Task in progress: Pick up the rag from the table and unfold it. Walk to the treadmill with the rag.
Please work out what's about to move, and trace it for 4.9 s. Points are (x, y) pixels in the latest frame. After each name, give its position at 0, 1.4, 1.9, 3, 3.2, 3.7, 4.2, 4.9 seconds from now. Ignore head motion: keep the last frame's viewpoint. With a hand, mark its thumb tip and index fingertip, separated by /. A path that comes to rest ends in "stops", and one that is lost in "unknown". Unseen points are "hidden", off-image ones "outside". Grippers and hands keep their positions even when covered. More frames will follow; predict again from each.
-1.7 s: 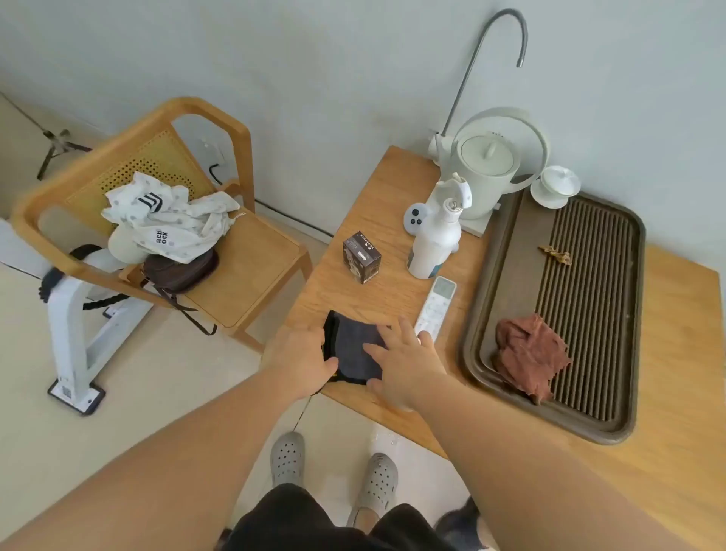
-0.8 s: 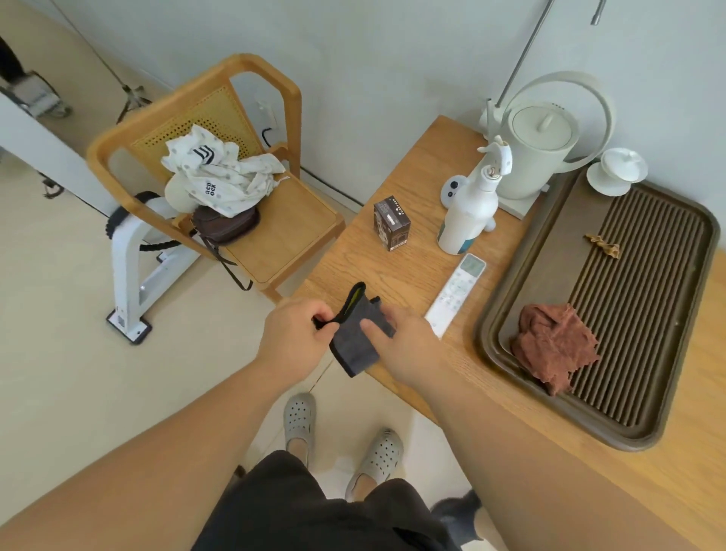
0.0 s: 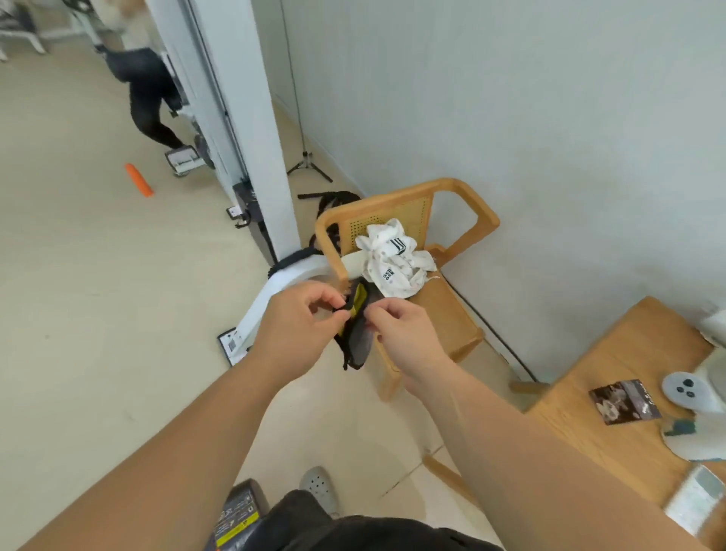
yellow and gray rag: (358, 324) outside outside hidden hidden hidden hidden hidden
left hand: (346, 313)/(344, 309) outside outside unknown
right hand: (367, 314)/(361, 322) outside outside unknown

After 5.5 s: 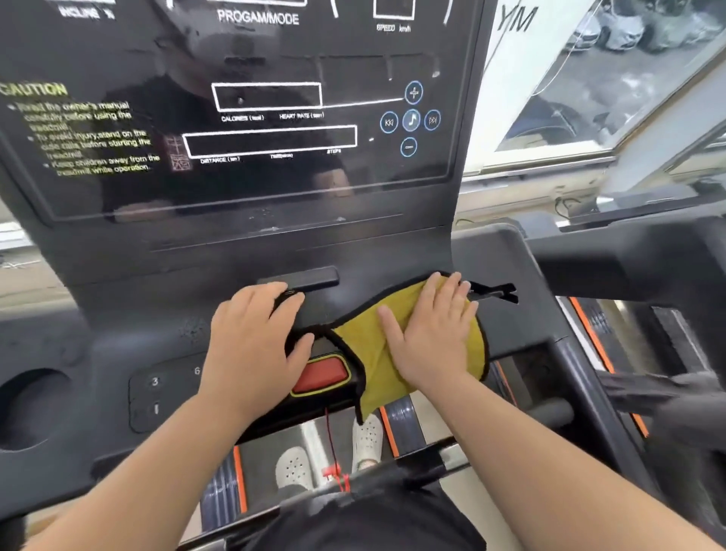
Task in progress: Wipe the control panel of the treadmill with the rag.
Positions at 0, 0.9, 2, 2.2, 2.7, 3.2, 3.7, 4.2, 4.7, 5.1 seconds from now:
yellow and gray rag: (408, 341) (396, 318) (402, 299) (385, 312) (418, 309) (421, 335) (396, 332) (425, 319) (467, 330) (442, 344)
left hand: (305, 338)/(291, 308) (297, 317)/(283, 308) (274, 301)/(280, 295) (281, 300)/(281, 291) (288, 308)/(282, 292) (282, 309)/(284, 288) (279, 312)/(284, 286) (305, 315)/(284, 289) stops
right hand: (387, 303)/(440, 274) (350, 336)/(399, 275) (360, 282)/(413, 239) (349, 297)/(381, 253) (370, 303)/(422, 248) (389, 345)/(391, 298) (351, 344)/(360, 285) (367, 329)/(395, 264) (419, 335)/(434, 290) (405, 391)/(403, 324)

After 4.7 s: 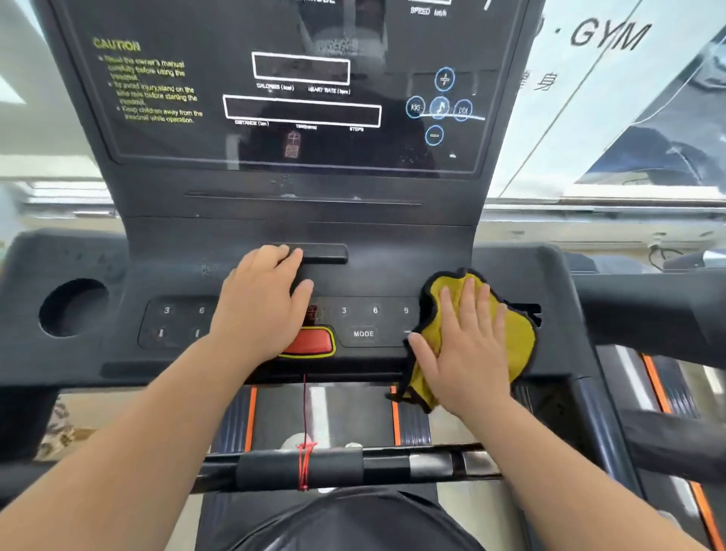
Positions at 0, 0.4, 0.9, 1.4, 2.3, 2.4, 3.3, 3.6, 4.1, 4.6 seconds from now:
yellow and gray rag: (470, 339) (438, 346) (436, 345) (401, 339) (371, 311) (352, 312) (285, 318) (282, 316) (265, 321) (202, 309)
left hand: (306, 281)/(293, 257) (306, 281)/(293, 257) (298, 275)/(292, 255) (296, 276)/(292, 255) (170, 295)/(168, 259) (152, 291)/(154, 256) (134, 298)/(146, 254) (131, 297)/(145, 254) (122, 295)/(142, 252) (96, 304)/(111, 252)
right hand: (414, 330)/(445, 292) (387, 382)/(404, 318) (384, 387)/(396, 323) (346, 375)/(352, 308) (315, 276)/(387, 253) (293, 274)/(369, 253) (244, 318)/(324, 273) (225, 304)/(324, 266) (215, 331)/(292, 275) (116, 320)/(209, 249)

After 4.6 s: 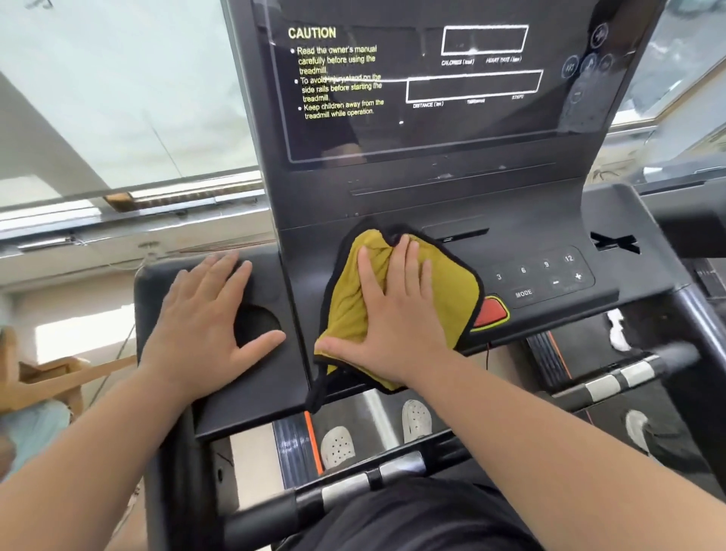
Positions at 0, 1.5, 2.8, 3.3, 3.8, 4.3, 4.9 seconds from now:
yellow and gray rag: (395, 307) (360, 329) (348, 344) (385, 297) (393, 288) (396, 317) (396, 330)
left hand: (283, 328)/(248, 273) (273, 311)/(254, 279) (273, 308)/(254, 279) (274, 307)/(254, 277) (275, 308)/(254, 277) (271, 307)/(255, 277) (267, 303)/(255, 277)
right hand: (317, 338)/(366, 247) (303, 364)/(302, 296) (299, 385)/(302, 312) (322, 291)/(358, 230) (341, 312)/(375, 248) (372, 344)/(386, 272) (370, 347)/(390, 280)

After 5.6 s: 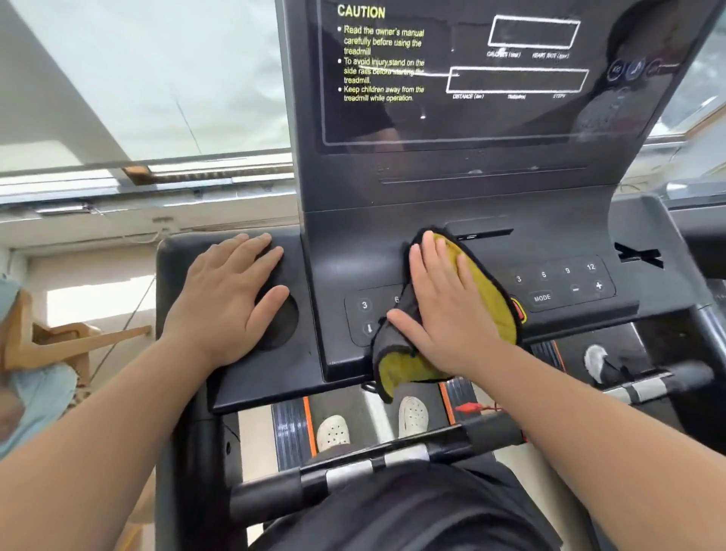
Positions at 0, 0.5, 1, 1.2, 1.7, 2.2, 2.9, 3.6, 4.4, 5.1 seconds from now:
yellow and gray rag: (442, 312) (420, 325) (379, 327) (446, 305) (388, 289) (397, 254) (445, 138) (400, 27) outside outside
left hand: (283, 280)/(275, 256) (288, 283)/(274, 258) (280, 280)/(274, 253) (294, 256)/(286, 220) (295, 200)/(298, 167) (289, 179)/(301, 155) outside outside outside outside
right hand: (392, 304)/(417, 250) (369, 347)/(371, 283) (333, 368)/(314, 301) (390, 313)/(390, 244) (325, 278)/(334, 195) (326, 203)/(380, 117) (401, 79)/outside (300, 17)/outside outside outside

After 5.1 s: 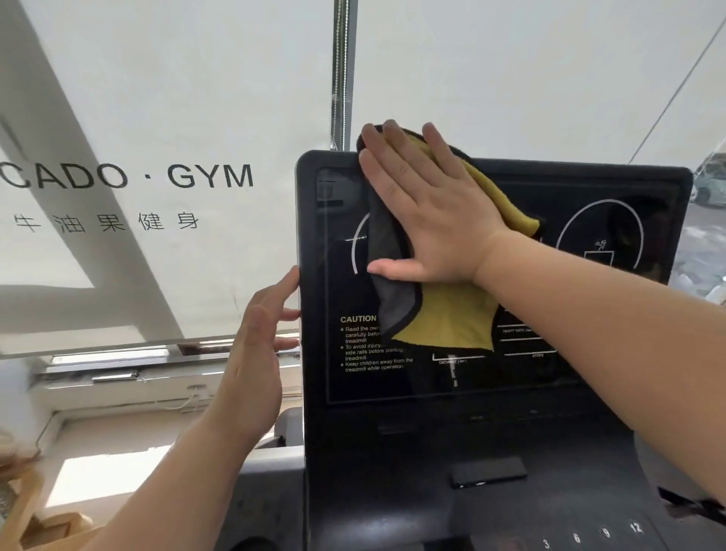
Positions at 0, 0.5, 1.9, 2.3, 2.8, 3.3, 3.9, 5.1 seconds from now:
yellow and gray rag: (440, 244) (408, 368) (406, 374) (430, 240) (397, 424) (416, 290) (498, 428) (526, 479)
left hand: (256, 300)/(307, 261) (249, 303)/(304, 264) (239, 317)/(302, 275) (256, 325)/(308, 272) (286, 340)/(303, 282) (311, 347)/(295, 291) (328, 367)/(299, 308) (432, 497)/(390, 430)
right hand: (366, 254)/(370, 143) (363, 392)/(315, 329) (361, 406)/(317, 346) (354, 216)/(374, 102) (338, 439)/(378, 343) (366, 247)/(456, 187) (461, 402)/(504, 337) (499, 479)/(493, 421)

